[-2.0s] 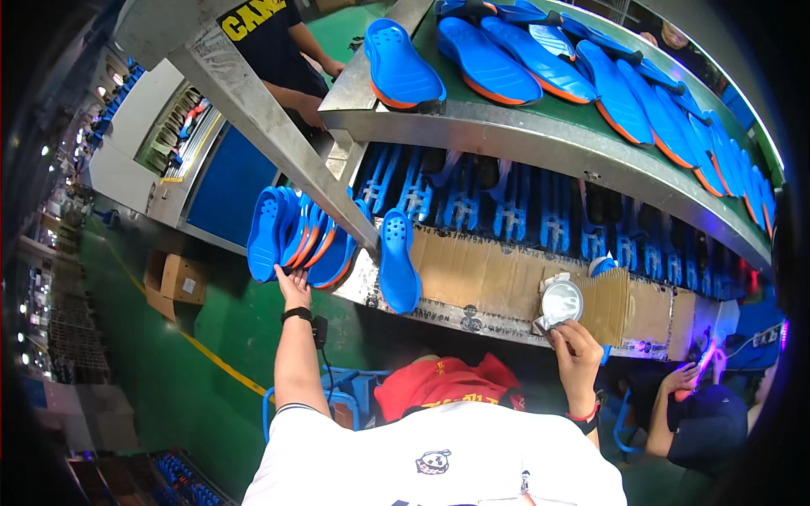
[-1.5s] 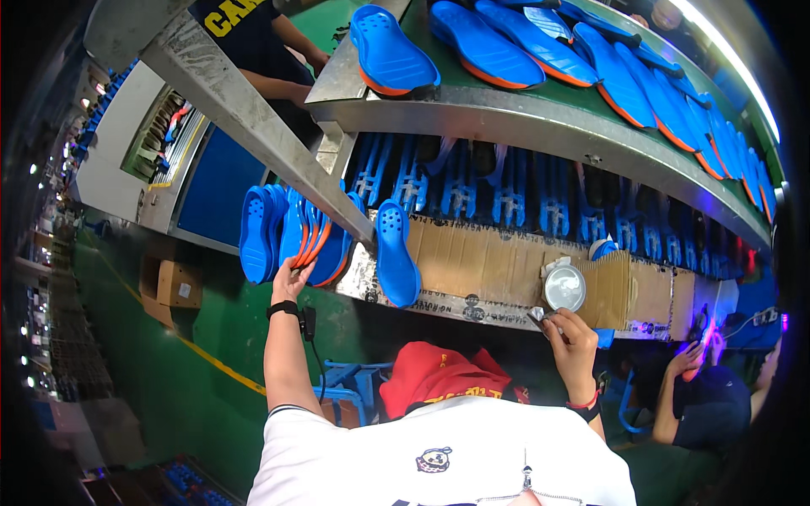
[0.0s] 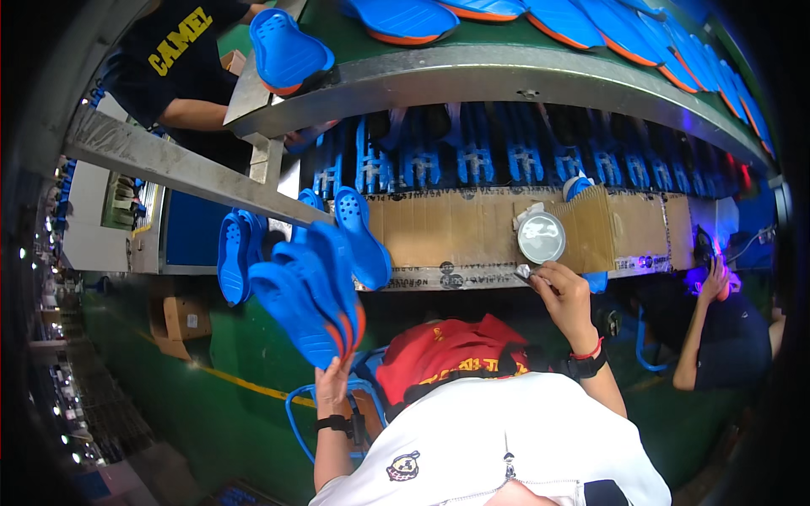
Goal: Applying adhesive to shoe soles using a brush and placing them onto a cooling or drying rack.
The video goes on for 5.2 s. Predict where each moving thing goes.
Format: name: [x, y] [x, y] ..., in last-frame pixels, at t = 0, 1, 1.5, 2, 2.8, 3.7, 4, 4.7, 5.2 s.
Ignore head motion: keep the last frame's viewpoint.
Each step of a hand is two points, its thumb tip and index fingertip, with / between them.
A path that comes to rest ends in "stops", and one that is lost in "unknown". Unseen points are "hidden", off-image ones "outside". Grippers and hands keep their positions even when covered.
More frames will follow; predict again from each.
small adhesive brush with white tip: [524, 272] [540, 241] [539, 243] [529, 261] [525, 261] [554, 266] [544, 273] [522, 270] [493, 276]
blue and orange shoe sole: [363, 238] [363, 238] [363, 238] [363, 238] [363, 238] [363, 238] [363, 238] [370, 233] [388, 197]
blue and orange shoe sole: [295, 314] [452, 219] [443, 206] [480, 160] [487, 163] outside stops
blue and orange shoe sole: [316, 297] [492, 216] [495, 224] stops
blue and orange shoe sole: [338, 281] [490, 225] [500, 215] stops
left hand: [337, 356]/[329, 338] [445, 269]/[428, 248] [457, 275]/[437, 235] [493, 254]/[468, 209] [492, 259]/[468, 217] [324, 11]/[342, 1] [363, 266]/[334, 262] [383, 257]/[381, 257] [428, 273]/[405, 245]
right hand: [538, 280]/[541, 274] [539, 247]/[542, 247] [543, 248]/[546, 247] [544, 273]/[550, 265] [540, 272]/[544, 264] [570, 273]/[575, 268] [560, 278]/[565, 273] [535, 278]/[540, 271] [514, 286]/[519, 278]

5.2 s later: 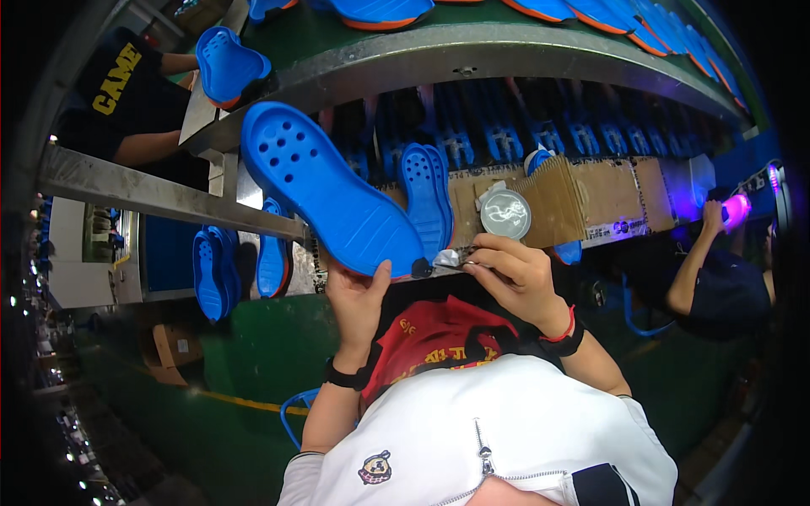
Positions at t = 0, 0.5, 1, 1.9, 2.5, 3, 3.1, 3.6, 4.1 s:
small adhesive brush with white tip: [449, 258] [435, 261] [455, 245] [500, 245] [504, 248] [453, 260] [451, 258] [449, 261] [467, 247]
blue and orange shoe sole: [333, 192] [353, 168] [368, 165] [316, 21] stops
blue and orange shoe sole: [424, 196] [424, 196] [424, 196] [424, 196] [423, 201] [377, 168] [378, 166] [401, 167] [406, 165]
left hand: [386, 263]/[360, 238] [401, 256]/[382, 245] [409, 256]/[383, 235] [351, 107]/[321, 93] [409, 246]/[403, 234] [416, 250]/[389, 220] [416, 250]/[389, 219] [423, 252]/[397, 219] [426, 250]/[398, 214]
right hand: [473, 265]/[476, 256] [457, 269]/[460, 258] [477, 254]/[479, 246] [523, 247]/[526, 240] [521, 254]/[525, 248] [474, 270]/[476, 261] [470, 269]/[473, 259] [466, 271]/[470, 260] [486, 255]/[488, 246]

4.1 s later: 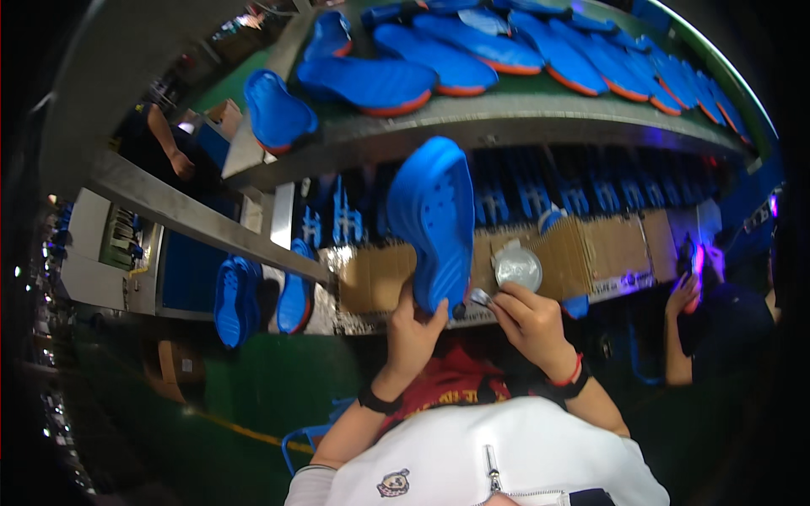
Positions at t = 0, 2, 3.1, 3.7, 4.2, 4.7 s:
small adhesive brush with white tip: [481, 299] [476, 313] [452, 305] [458, 300] [506, 292] [528, 303]
blue and orange shoe sole: [295, 288] [298, 294] [382, 225] [396, 228] [387, 132] hidden
left hand: [444, 300]/[421, 266] [291, 323]/[293, 321] [423, 301]/[397, 274] [427, 301]/[401, 273] [393, 199]/[370, 173] [368, 12]/[365, 21]
right hand: [497, 306]/[500, 298] [492, 319]/[494, 312] [467, 317]/[470, 308] [477, 311]/[478, 300] [524, 300]/[530, 294] [541, 311]/[548, 306]

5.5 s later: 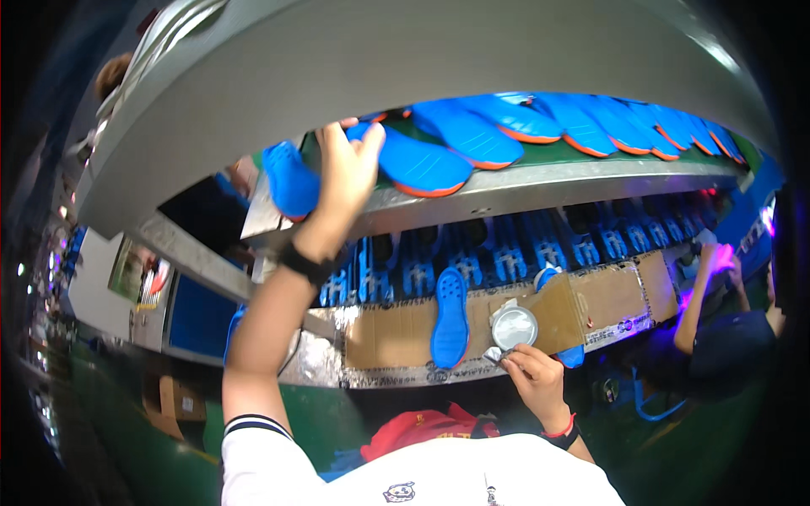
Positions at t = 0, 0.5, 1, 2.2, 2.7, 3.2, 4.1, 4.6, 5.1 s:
small adhesive brush with white tip: [495, 355] [454, 357] [421, 364] [514, 346] [508, 335] [514, 336] [467, 346] [473, 346] [505, 343]
blue and orange shoe sole: [241, 351] [241, 351] [245, 353] [347, 334] [347, 331] [377, 334] [413, 269] [414, 274] [368, 190]
blue and orange shoe sole: [254, 349] [254, 349] [258, 346] [364, 335] [361, 338] [363, 339] stops
blue and orange shoe sole: [260, 334] [260, 334] [266, 330] [374, 325] [367, 350] [361, 338] [346, 311] stops
blue and orange shoe sole: hidden [264, 320] [268, 322] [379, 317] [371, 355] hidden hidden hidden hidden
left hand: [371, 139]/[346, 115] [239, 387]/[248, 402] [234, 379]/[244, 382] [345, 372]/[347, 367] [335, 366]/[322, 358] [395, 387]/[387, 364] [442, 341]/[426, 327] [444, 345]/[426, 331] [384, 241]/[356, 218]
right hand: [509, 363]/[514, 358] [468, 362]/[471, 357] [434, 369]/[435, 364] [522, 349]/[524, 346] [510, 339]/[514, 338] [518, 338]/[520, 336] [482, 356]/[484, 348] [488, 354]/[489, 347] [521, 349]/[524, 343]

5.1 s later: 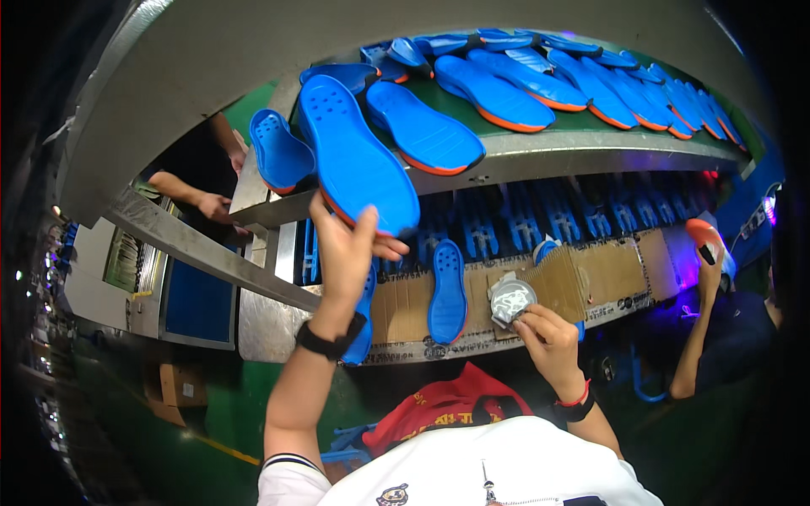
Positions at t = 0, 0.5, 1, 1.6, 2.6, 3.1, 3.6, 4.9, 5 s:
small adhesive brush with white tip: [505, 319] [504, 326] [505, 332] [503, 337] [456, 339] [451, 340] [457, 334] [485, 334] [489, 333]
blue and orange shoe sole: [424, 129] [424, 129] [444, 110] [479, 112] stops
blue and orange shoe sole: [357, 157] [358, 129] stops
blue and orange shoe sole: [358, 323] [358, 323] [358, 323] [358, 323] [373, 269] [391, 261] [397, 265] [278, 147] [279, 152]
left hand: [375, 211]/[345, 188] [378, 161]/[351, 152] [492, 142]/[449, 146] [349, 320]/[316, 307] [412, 337]/[391, 315] [422, 337]/[405, 323] [424, 340]/[408, 325] [269, 156]/[273, 167] [267, 159]/[269, 177]
right hand: [521, 325]/[524, 319] [519, 333]/[524, 327] [519, 340]/[523, 334] [517, 341]/[520, 336] [474, 349]/[478, 340] [468, 348]/[471, 337] [475, 342]/[477, 333] [501, 342]/[505, 337] [505, 341]/[508, 335]

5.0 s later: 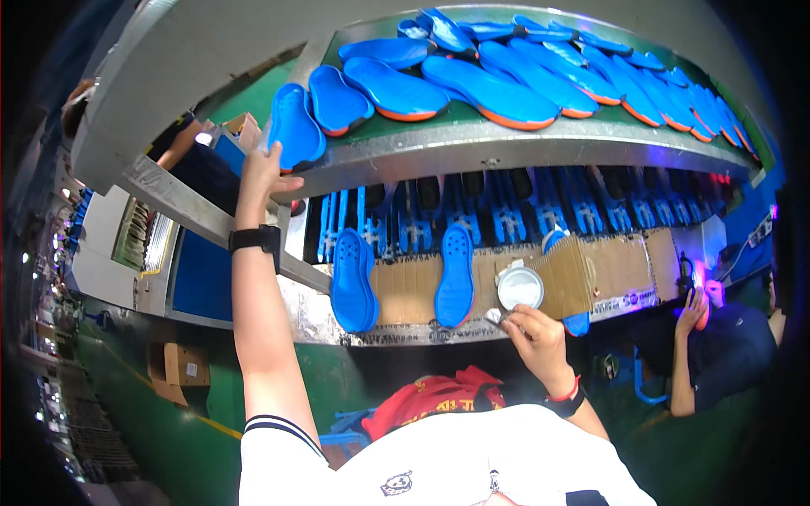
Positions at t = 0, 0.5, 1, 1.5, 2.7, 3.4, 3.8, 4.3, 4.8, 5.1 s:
small adhesive brush with white tip: [495, 316] [521, 297] [514, 296] [521, 292] [493, 303] [518, 307] [513, 311] [529, 250] [598, 121] [603, 95]
blue and orange shoe sole: [295, 128] [314, 127] stops
blue and orange shoe sole: [352, 281] [350, 281] [344, 275] [428, 226] [444, 220] [267, 128] [294, 116] [323, 107] [307, 136] [331, 164]
left hand: [282, 136]/[283, 154] [343, 316]/[321, 305] [364, 323]/[355, 303] [447, 302]/[429, 276] [464, 303]/[450, 287] [246, 157]/[260, 151] [260, 128]/[276, 126] [281, 116]/[292, 115] [266, 159]/[283, 152] [282, 214]/[298, 201]
right hand: [510, 325]/[514, 320] [529, 300]/[531, 298] [517, 301]/[520, 300] [533, 297]/[535, 293] [508, 312]/[511, 305] [532, 314]/[535, 309] [526, 318]/[530, 313] [549, 259]/[550, 257] [614, 121]/[607, 116] [618, 99]/[605, 95]

